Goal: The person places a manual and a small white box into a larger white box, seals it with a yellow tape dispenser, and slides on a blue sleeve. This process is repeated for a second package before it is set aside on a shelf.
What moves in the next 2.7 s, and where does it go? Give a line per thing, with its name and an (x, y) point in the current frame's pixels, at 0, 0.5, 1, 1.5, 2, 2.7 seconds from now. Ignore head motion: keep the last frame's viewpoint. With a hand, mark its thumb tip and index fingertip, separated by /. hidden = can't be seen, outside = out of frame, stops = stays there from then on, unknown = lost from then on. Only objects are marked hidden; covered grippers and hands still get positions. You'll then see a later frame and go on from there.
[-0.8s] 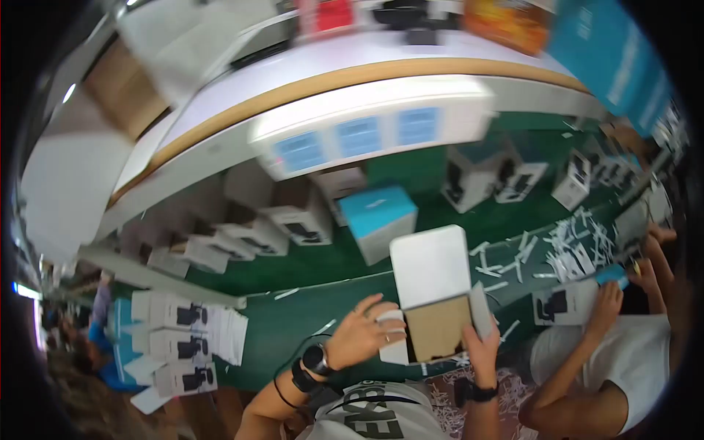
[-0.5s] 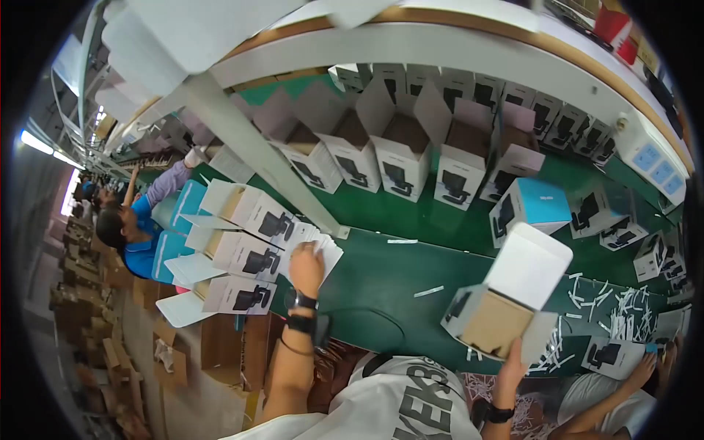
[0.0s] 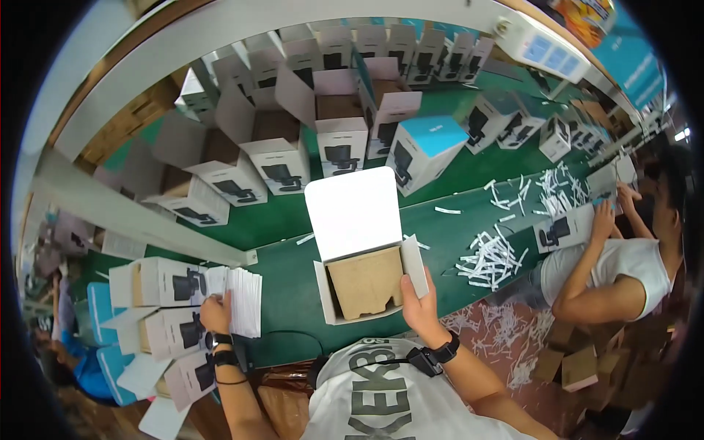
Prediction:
white product box with cardboard insert: (365, 280) (377, 282) (380, 282) (374, 279) (365, 282) (353, 283)
white paper manual: (217, 288) (322, 343) hidden hidden hidden hidden
small yellow tool: hidden hidden (449, 273) (420, 261) (426, 260) (407, 279)
left hand: (227, 300)/(221, 302) (354, 362)/(281, 293) (378, 326)/(328, 273) (398, 318)/(389, 272) (390, 321)/(380, 274) (378, 323)/(368, 279)
right hand: (407, 280)/(407, 263) (415, 281)/(416, 259) (428, 284)/(427, 260) (420, 267)/(422, 261) (417, 257)/(420, 252) (394, 284)/(394, 273)

